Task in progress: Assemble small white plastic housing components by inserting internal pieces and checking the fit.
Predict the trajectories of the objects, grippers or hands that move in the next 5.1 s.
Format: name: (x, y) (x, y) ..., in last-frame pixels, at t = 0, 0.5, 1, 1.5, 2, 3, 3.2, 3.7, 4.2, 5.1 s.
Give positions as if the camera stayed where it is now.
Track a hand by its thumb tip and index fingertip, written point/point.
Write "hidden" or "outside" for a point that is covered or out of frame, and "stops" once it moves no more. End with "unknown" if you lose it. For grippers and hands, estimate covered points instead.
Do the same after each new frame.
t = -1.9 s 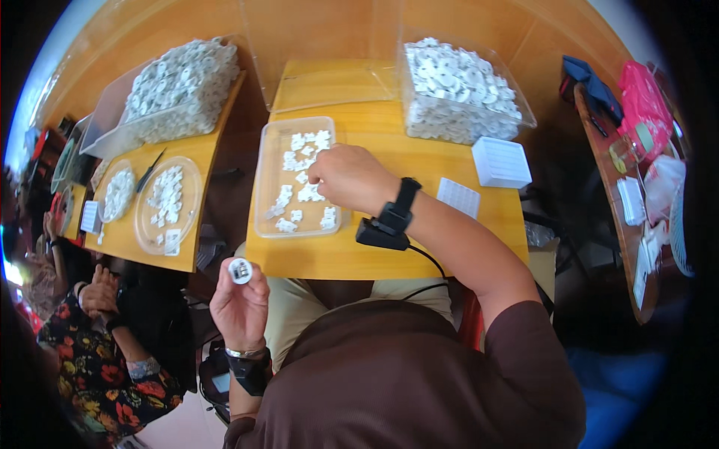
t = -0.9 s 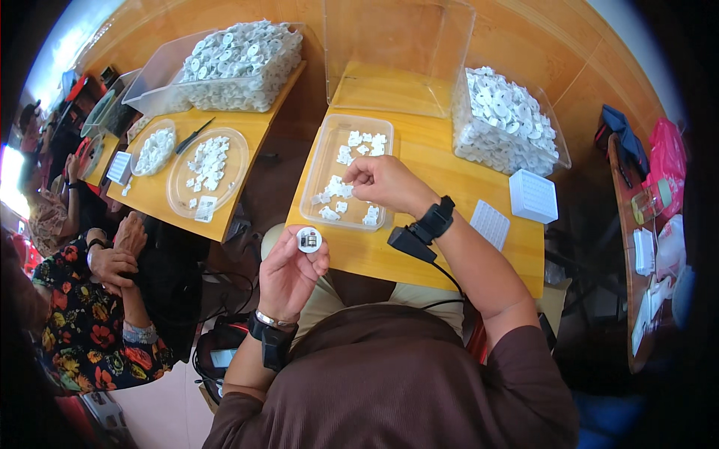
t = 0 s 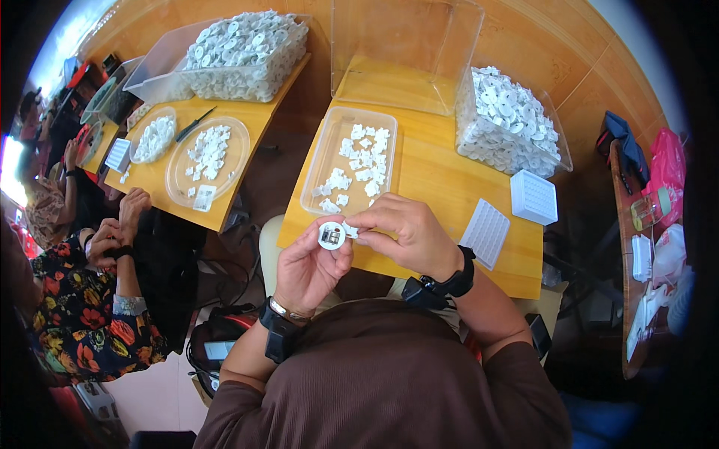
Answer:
round white LED housing: (331, 236) (332, 237) (341, 239) (345, 244) (349, 246) (350, 231) (346, 232) (345, 238) (348, 242) (347, 246)
small white plastic cover piece: (351, 230) (360, 225) (351, 233) (347, 242) (350, 245) (352, 229) (348, 227) (348, 235) (350, 241) hidden
left hand: (309, 227)/(336, 216) (311, 231)/(337, 220) (323, 233)/(343, 229) (329, 237)/(346, 234) (334, 239)/(350, 237) (344, 239)/(350, 210) (341, 242)/(345, 212) (341, 253)/(338, 208) (335, 241)/(353, 231) (355, 257)/(354, 240)
right hand: (364, 240)/(350, 222) (368, 220)/(362, 218) (359, 227)/(356, 226) (356, 238)/(358, 234) (357, 240)/(360, 236) (365, 234)/(365, 225) (364, 237)/(363, 229) (364, 247)/(361, 244) (363, 240)/(357, 233) (365, 249)/(363, 236)

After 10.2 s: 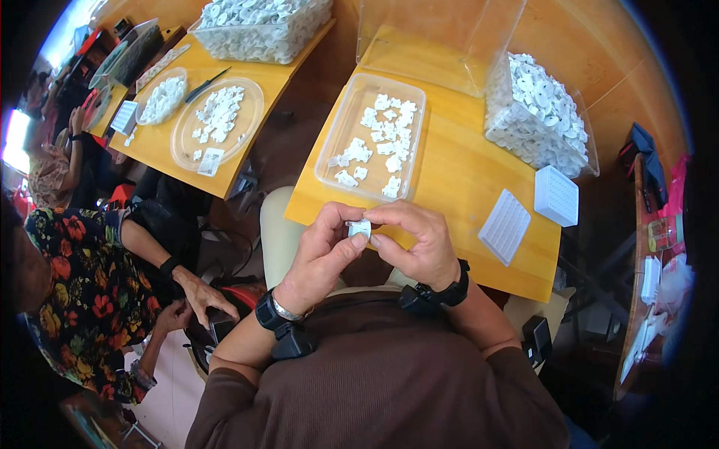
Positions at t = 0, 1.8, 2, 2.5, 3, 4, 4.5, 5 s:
round white LED housing: (359, 229) (360, 225) (362, 229) (360, 232) (197, 279) (170, 388) (181, 313) (271, 259)
left hand: (363, 235)/(363, 220) (365, 235)/(358, 212) (365, 238)/(363, 220) (365, 244)/(364, 223) (203, 281)/(195, 262) (191, 401)/(157, 387) (211, 328)/(200, 309) (282, 273)/(266, 237)
right hand: (377, 239)/(371, 217) (373, 239)/(376, 224) (378, 235)/(377, 220) (376, 233)/(376, 222) (223, 286)/(212, 272) (181, 387)/(176, 380) (192, 306)/(192, 304) (287, 261)/(285, 258)

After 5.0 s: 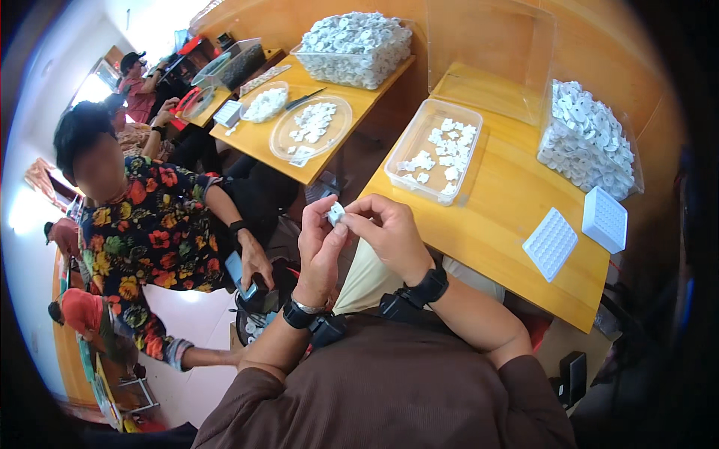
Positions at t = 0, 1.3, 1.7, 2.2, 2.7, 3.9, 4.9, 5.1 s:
round white LED housing: (336, 214) (439, 226) (441, 225) (438, 218) (440, 220) stops
left hand: (342, 225)/(337, 198) (443, 236)/(442, 216) (444, 236)/(443, 217) (441, 232)/(438, 210) (443, 232)/(440, 210) (443, 236)/(444, 215) (443, 234)/(442, 211) (442, 236)/(441, 209)
right hand: (348, 217)/(347, 218) (452, 228)/(449, 222) (454, 225)/(451, 220) (449, 224)/(447, 219) (450, 226)/(451, 222) (453, 232)/(451, 227) stops

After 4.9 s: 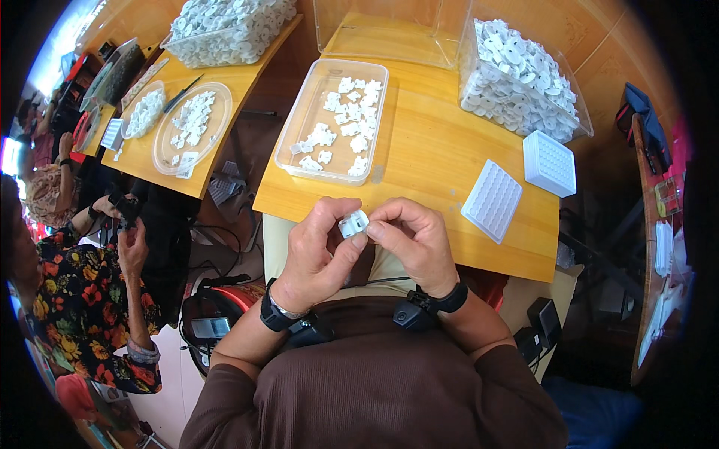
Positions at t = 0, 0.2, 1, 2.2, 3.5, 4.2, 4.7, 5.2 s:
round white LED housing: (353, 223) (354, 221) (358, 216) (359, 215) (367, 218) (571, 61) hidden hidden
left hand: (362, 234)/(353, 206) (361, 235)/(353, 204) (352, 232)/(347, 203) (349, 230)/(346, 204) (343, 220)/(361, 192) (247, 193)/(252, 175) (251, 181)/(255, 166) (244, 176)/(249, 165)
right hand: (373, 227)/(370, 227) (374, 223)/(370, 223) (378, 215)/(373, 220) (377, 217)/(371, 210) (375, 233)/(377, 201) (566, 63)/(574, 59) unknown

